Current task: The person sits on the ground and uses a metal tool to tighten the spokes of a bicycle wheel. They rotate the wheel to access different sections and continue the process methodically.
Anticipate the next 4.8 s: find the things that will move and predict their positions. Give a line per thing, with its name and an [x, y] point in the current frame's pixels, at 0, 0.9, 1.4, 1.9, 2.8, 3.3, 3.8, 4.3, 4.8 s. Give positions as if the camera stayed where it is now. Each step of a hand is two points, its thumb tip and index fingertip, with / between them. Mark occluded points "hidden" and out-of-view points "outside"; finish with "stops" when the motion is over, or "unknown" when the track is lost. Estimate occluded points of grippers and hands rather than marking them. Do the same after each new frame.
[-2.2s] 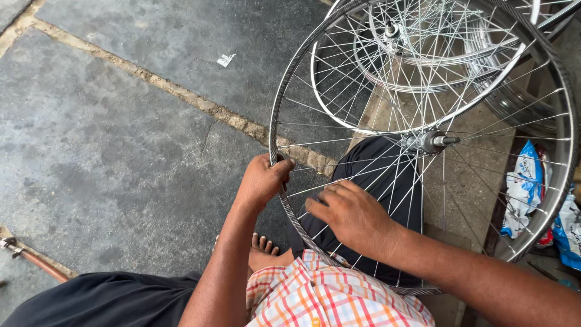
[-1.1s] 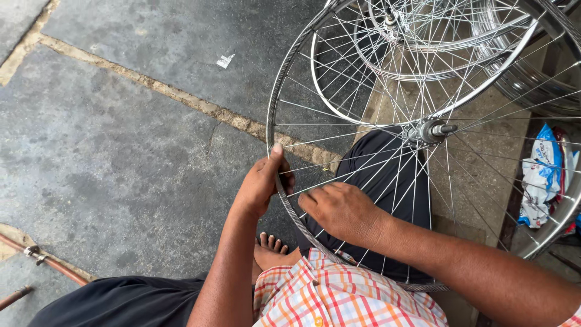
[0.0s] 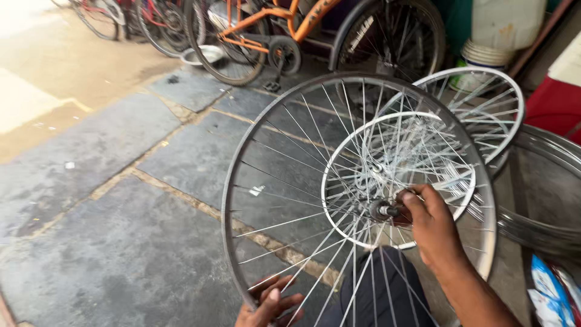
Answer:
spoked metal bicycle wheel: [368, 209] [243, 217] [291, 236] [277, 229] [263, 231] [262, 227] [262, 227] [276, 220] [274, 224]
small round metal spoke wrench: [406, 194] hidden hidden [330, 281] [264, 210] [251, 221] [253, 225] [267, 220] [266, 219]
left hand: [274, 287]/[273, 279] [214, 249]/[193, 241] [287, 229]/[266, 212] [267, 256]/[251, 218] [247, 257]/[236, 217] [243, 269]/[232, 214] [243, 264]/[232, 212] [258, 261]/[250, 209] [257, 267]/[246, 216]
right hand: [408, 195]/[402, 194] [285, 206]/[277, 206] [320, 242]/[307, 240] [330, 272]/[327, 275] [261, 224]/[264, 212] [253, 212]/[243, 211] [244, 222]/[248, 214] [256, 213]/[256, 209] [255, 217]/[266, 213]

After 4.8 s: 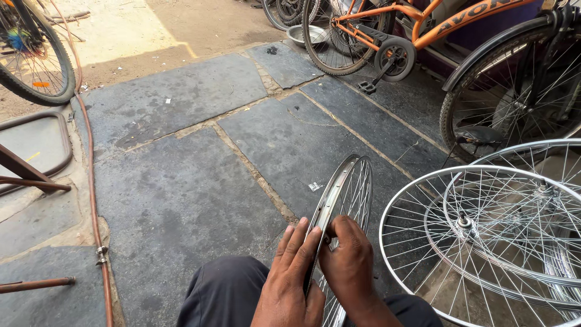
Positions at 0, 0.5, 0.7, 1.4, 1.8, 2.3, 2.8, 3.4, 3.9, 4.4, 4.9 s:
spoked metal bicycle wheel: [340, 254] [344, 258] [349, 256] [345, 251] [340, 249] [348, 250] [345, 247] [344, 232] [341, 231] [342, 247] [339, 254]
small round metal spoke wrench: [330, 242] [332, 263] [335, 263] [328, 247] [327, 249] [334, 254] [333, 247] [328, 241] [330, 243] [322, 262] [322, 251]
left hand: [305, 290]/[313, 234] [301, 312]/[317, 256] [310, 304]/[325, 243] [301, 288]/[320, 229] [300, 290]/[313, 238] [312, 284]/[324, 240] [305, 283]/[322, 226] [331, 262]/[319, 224] [310, 264]/[311, 233] [307, 283]/[312, 254] [293, 289]/[309, 229]
right hand: [319, 235]/[331, 235] [328, 261]/[330, 246] [336, 241]/[324, 228] [328, 245]/[323, 238] [315, 250]/[322, 242] [332, 238]/[321, 240] [317, 235]/[332, 241] [317, 226]/[322, 215] [317, 238]/[329, 234] [320, 262]/[315, 253] [304, 241]/[316, 240]

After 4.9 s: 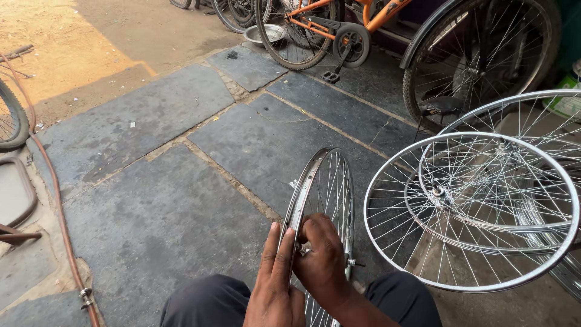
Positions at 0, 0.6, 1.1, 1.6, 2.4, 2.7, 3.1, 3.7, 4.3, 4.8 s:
small round metal spoke wrench: [304, 248] [297, 247] [299, 249] [292, 265] [300, 248] [305, 245] [312, 241] [309, 263] [309, 246] [309, 250]
left hand: [281, 291]/[287, 230] [278, 289]/[285, 235] [275, 291]/[279, 232] [282, 290]/[278, 260] [282, 290]/[289, 230] [290, 288]/[295, 230] [288, 290]/[294, 229] [286, 291]/[288, 256] [291, 290]/[295, 233] [289, 292]/[292, 230]
right hand: [285, 242]/[296, 238] [281, 245]/[275, 229] [284, 244]/[291, 237] [294, 264]/[288, 257] [293, 247]/[297, 238] [287, 238]/[287, 226] [295, 240]/[306, 234] [300, 264]/[301, 251] [291, 237]/[306, 241] [288, 249]/[291, 243]

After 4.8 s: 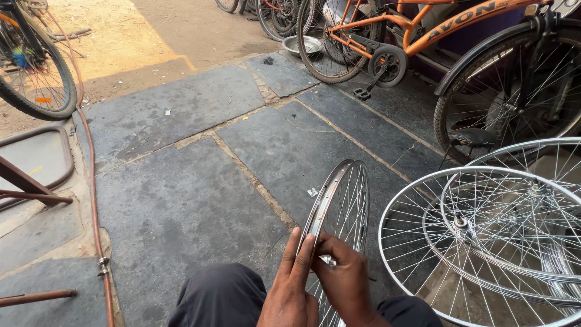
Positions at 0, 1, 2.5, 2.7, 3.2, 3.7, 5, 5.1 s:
small round metal spoke wrench: [325, 259] [315, 255] [316, 257] [312, 259] [305, 256] [306, 251] [309, 276] [313, 272]
left hand: [299, 296]/[311, 236] [295, 293]/[305, 237] [294, 304]/[304, 243] [293, 295]/[303, 236] [287, 297]/[296, 238] [289, 295]/[296, 235] [292, 296]/[295, 268] [293, 295]/[301, 262]
right hand: [304, 254]/[308, 249] [313, 243]/[307, 230] [317, 247]/[310, 246] [308, 264]/[312, 257] [296, 263]/[294, 245] [302, 260]/[305, 249] [308, 280]/[310, 270] [311, 272]/[307, 264]

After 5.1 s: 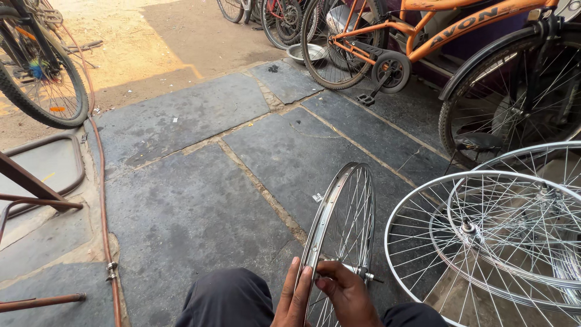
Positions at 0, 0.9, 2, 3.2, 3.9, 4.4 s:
spoked metal bicycle wheel: [338, 259] [345, 263] [342, 258] [341, 260] [325, 257] [335, 258]
small round metal spoke wrench: [319, 277] [327, 265] [325, 253] [324, 274] [309, 255] [321, 255]
left hand: [299, 300]/[307, 267] [308, 299]/[322, 240] [304, 297]/[318, 238] [300, 309]/[312, 258] [294, 294]/[302, 234] [300, 296]/[312, 239]
right hand: [317, 277]/[313, 269] [320, 257]/[323, 252] [313, 254]/[321, 245] [319, 254]/[308, 262] [307, 258]/[311, 246] [306, 251]/[306, 242]

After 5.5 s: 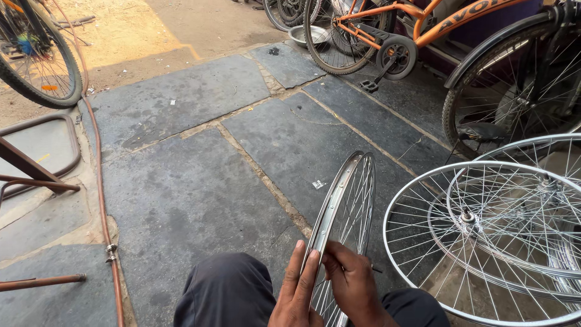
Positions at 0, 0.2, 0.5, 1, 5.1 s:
small round metal spoke wrench: [325, 263] [321, 246] [325, 249] [327, 250] hidden
left hand: [299, 300]/[314, 252] [300, 294]/[312, 235] stops
right hand: [322, 255]/[315, 243] [319, 247]/[313, 235] [307, 239]/[322, 243] [308, 242]/[319, 236] unknown

